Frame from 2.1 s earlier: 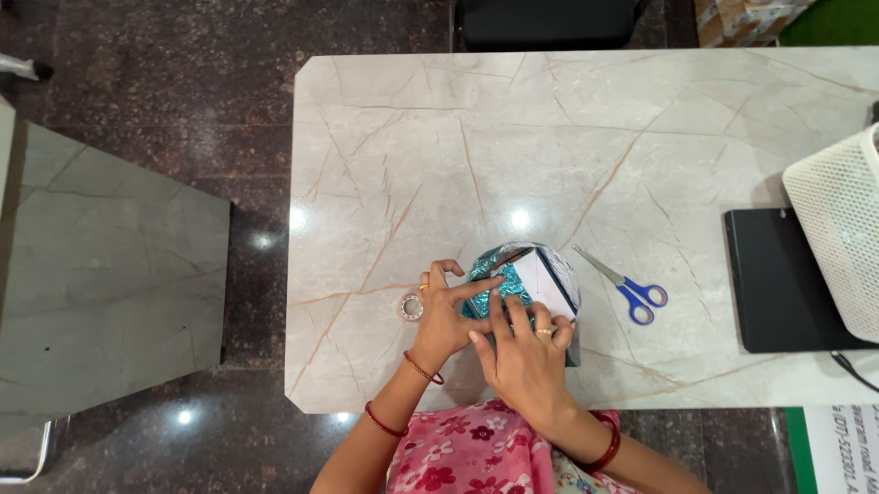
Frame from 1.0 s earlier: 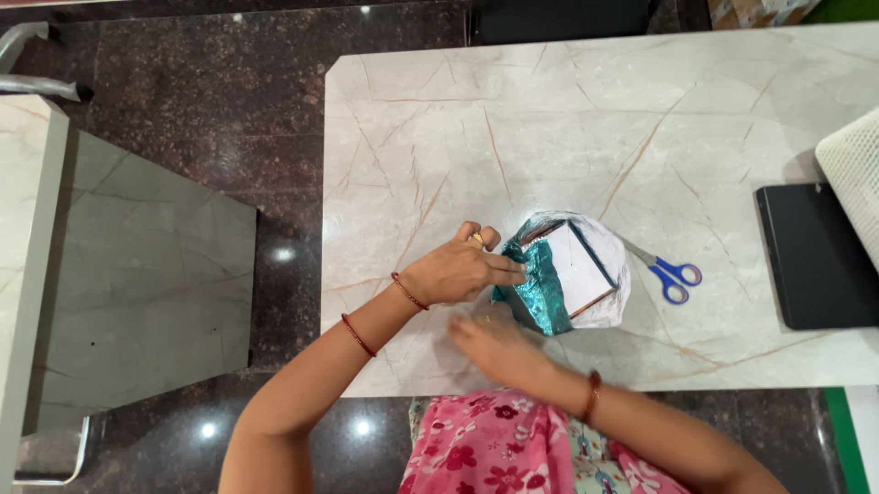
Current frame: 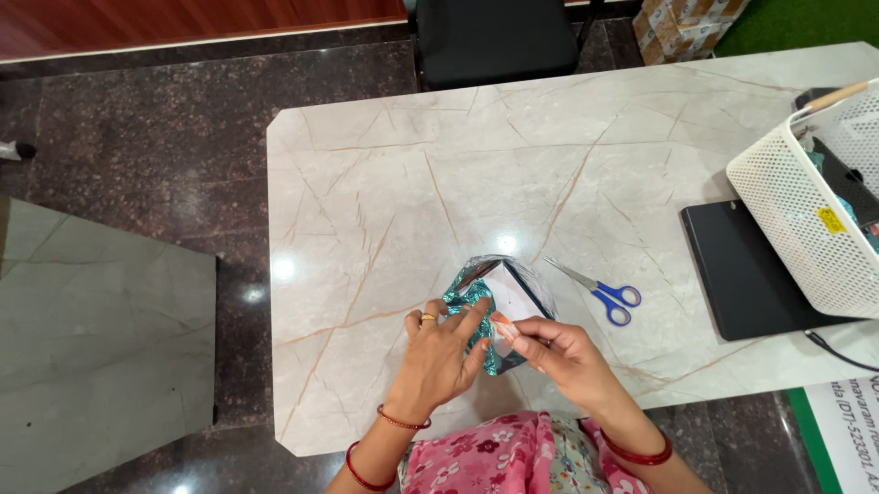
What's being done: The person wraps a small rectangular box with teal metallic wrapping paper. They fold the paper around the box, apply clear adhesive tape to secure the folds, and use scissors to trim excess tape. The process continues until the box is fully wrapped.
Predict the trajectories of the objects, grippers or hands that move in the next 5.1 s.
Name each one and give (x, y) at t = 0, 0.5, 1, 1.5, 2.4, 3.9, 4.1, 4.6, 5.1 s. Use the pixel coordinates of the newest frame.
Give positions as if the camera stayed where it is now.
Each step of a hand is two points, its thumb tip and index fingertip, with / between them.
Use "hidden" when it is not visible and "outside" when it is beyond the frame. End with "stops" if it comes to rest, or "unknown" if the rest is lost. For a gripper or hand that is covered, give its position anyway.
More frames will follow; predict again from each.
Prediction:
roll of clear tape with orange core: (503, 327) (504, 326) (503, 322) (503, 327) (508, 327) (503, 317) (497, 315) (500, 308) (529, 290)
left hand: (488, 343)/(483, 297) (499, 330)/(491, 313) (495, 330)/(485, 307) (494, 325)/(486, 308) (496, 327)/(486, 316) (483, 320)/(486, 307) (486, 316)/(483, 304) (485, 316)/(487, 292) (486, 313)/(475, 287)
right hand: (520, 342)/(504, 337) (512, 333)/(502, 342) (516, 339)/(499, 337) (514, 342)/(501, 338) (522, 345)/(509, 340) (512, 334)/(497, 322) (506, 330)/(493, 320) (510, 312)/(504, 322) (545, 317)/(525, 311)

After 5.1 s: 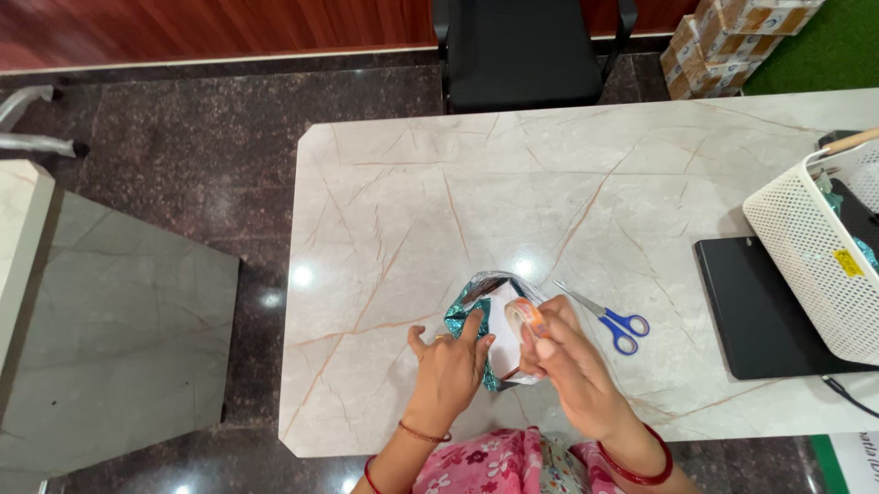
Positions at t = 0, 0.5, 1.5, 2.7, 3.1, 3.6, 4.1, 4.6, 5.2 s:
roll of clear tape with orange core: (525, 316) (537, 327) (555, 297) (549, 316) (543, 317) (547, 311) (542, 305) (546, 319) (546, 310)
right hand: (541, 343)/(522, 337) (564, 354)/(545, 365) (587, 317)/(565, 341) (572, 331)/(538, 337) (572, 335)/(548, 353) (566, 329)/(547, 344) (568, 325)/(552, 343) (574, 335)/(562, 353) (574, 328)/(538, 330)

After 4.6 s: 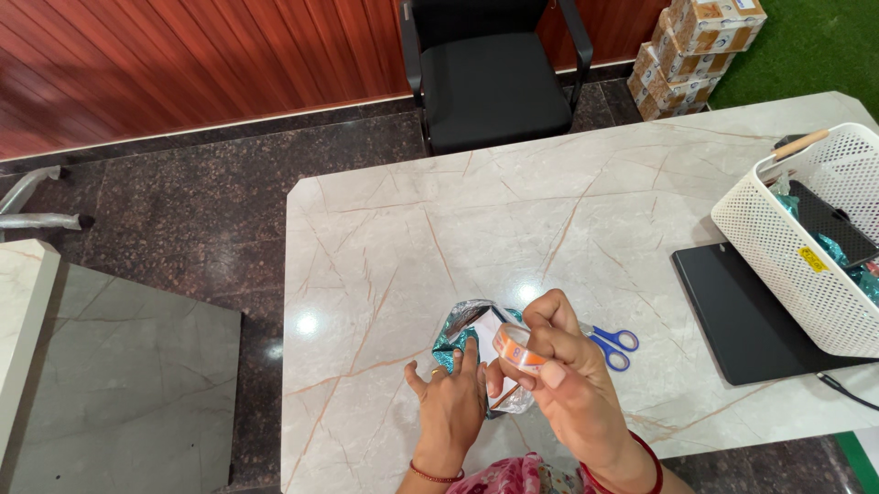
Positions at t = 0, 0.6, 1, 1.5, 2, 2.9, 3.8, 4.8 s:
roll of clear tape with orange core: (519, 349) (519, 339) (519, 325) (521, 345) (516, 341) (490, 346) (516, 334) (475, 343)
right hand: (545, 363)/(539, 381) (546, 355)/(515, 360) (550, 345)/(500, 336) (551, 358)/(529, 375) (549, 352)/(522, 372) (502, 341)/(477, 328) (532, 346)/(517, 345) (495, 368)/(474, 382)

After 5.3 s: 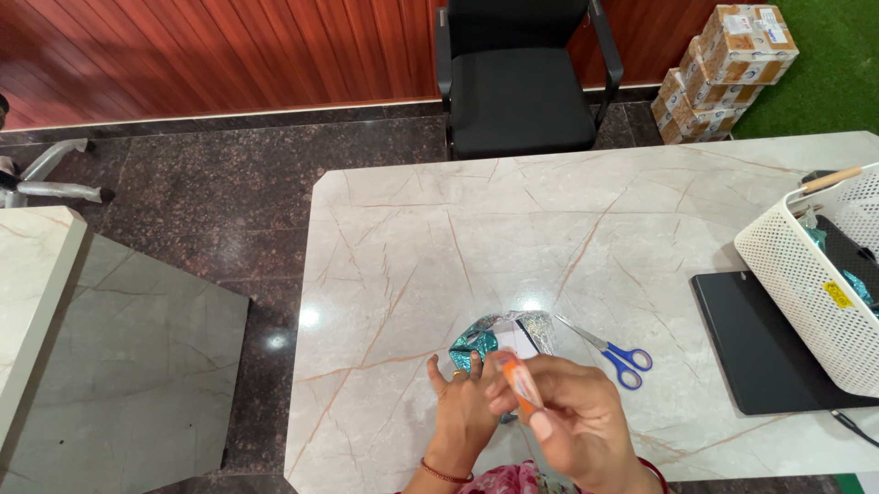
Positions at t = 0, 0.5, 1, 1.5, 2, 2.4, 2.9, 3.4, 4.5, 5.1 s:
roll of clear tape with orange core: (521, 386) (522, 376) (510, 364) (506, 367) (507, 371) (504, 370) (504, 365) (503, 362) (493, 355) (529, 342)
left hand: (502, 387)/(488, 352) (494, 382)/(488, 356) (492, 385)/(489, 364) (490, 388)/(488, 374) (494, 385)/(490, 371) (494, 389)/(488, 393) (499, 393)/(494, 385) (491, 389)/(492, 374) (495, 389)/(492, 380) (485, 383)/(482, 345)
right hand: (535, 412)/(507, 406) (550, 398)/(545, 416) (536, 379)/(511, 387) (529, 389)/(504, 388) (539, 382)/(523, 402) (541, 388)/(516, 400) (526, 393)/(512, 392) (528, 396)/(508, 384) (512, 398)/(494, 383) (539, 353)/(517, 347)

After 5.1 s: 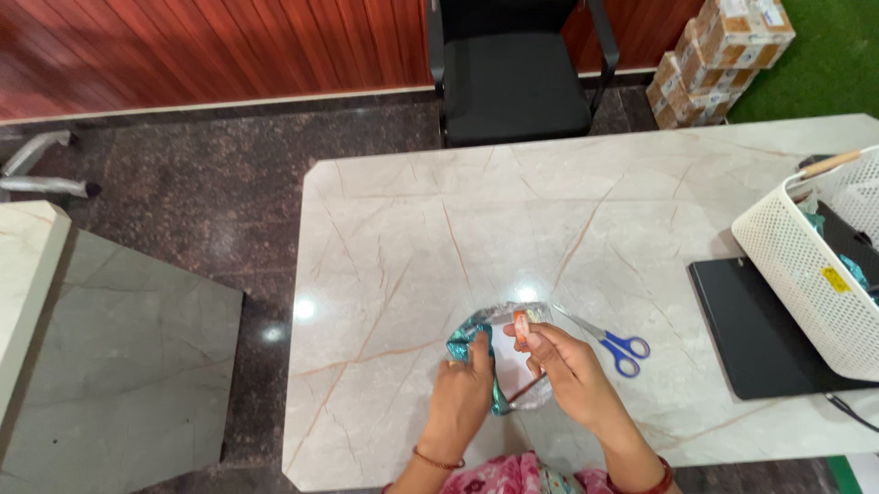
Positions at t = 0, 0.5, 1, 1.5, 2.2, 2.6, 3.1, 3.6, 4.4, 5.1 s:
roll of clear tape with orange core: (522, 327) (501, 360) (497, 361) (490, 368) (486, 371) (486, 369) (487, 367) (490, 369) (488, 360) (449, 471)
teal metallic wrapping paper: (468, 338) (472, 333) (468, 334) (467, 335) (466, 335) (466, 335) (464, 332) (466, 335) (464, 334) (479, 353)
left hand: (479, 367)/(475, 331) (473, 370)/(494, 336) (466, 368)/(485, 344) (466, 363)/(487, 347) (462, 363)/(484, 348) (463, 363)/(484, 354) (463, 359)/(482, 348) (469, 359)/(484, 351) (469, 355)/(482, 336) (465, 363)/(455, 332)
right hand: (533, 337)/(511, 332) (513, 358)/(495, 364) (513, 362)/(504, 351) (512, 363)/(502, 353) (511, 361)/(509, 351) (505, 361)/(502, 355) (516, 364)/(509, 350) (512, 363)/(510, 356) (510, 368)/(516, 353) (463, 453)/(465, 445)

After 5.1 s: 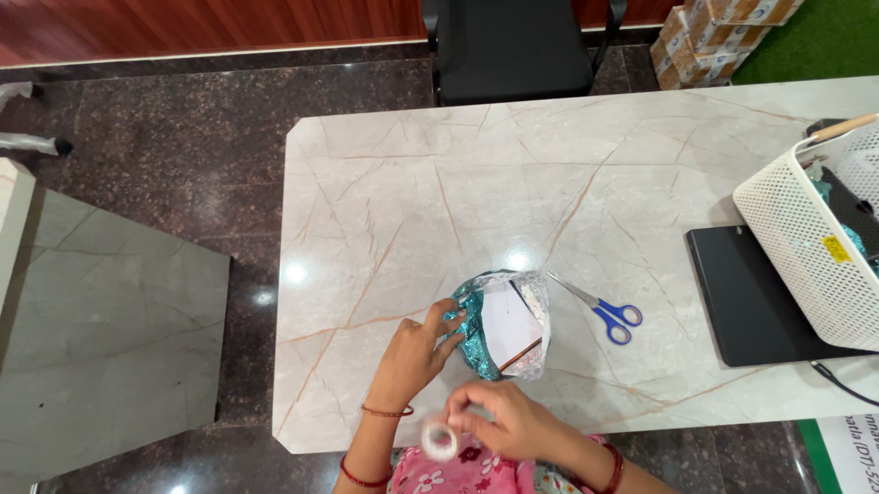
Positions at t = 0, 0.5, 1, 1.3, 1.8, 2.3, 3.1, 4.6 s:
roll of clear tape with orange core: (439, 439) (503, 354) (424, 405) (456, 353) (458, 342) (463, 332) (473, 329) (469, 324)
teal metallic wrapping paper: (472, 327) (481, 336) (473, 332) (478, 317) (475, 307) (481, 314) (484, 314) (476, 334)
left hand: (458, 336)/(449, 305) (472, 340)/(459, 306) (469, 335)/(461, 308) (456, 315)/(460, 307) (457, 357)/(458, 332) (459, 347)/(456, 336) (462, 337)/(457, 326) (459, 330)/(455, 317)
right hand: (454, 422)/(456, 415) (515, 363)/(515, 355) (442, 391)/(444, 395) (475, 339)/(471, 339) (476, 325)/(476, 331) (490, 318)/(494, 319) (503, 304)/(510, 307) (490, 353)/(485, 316)

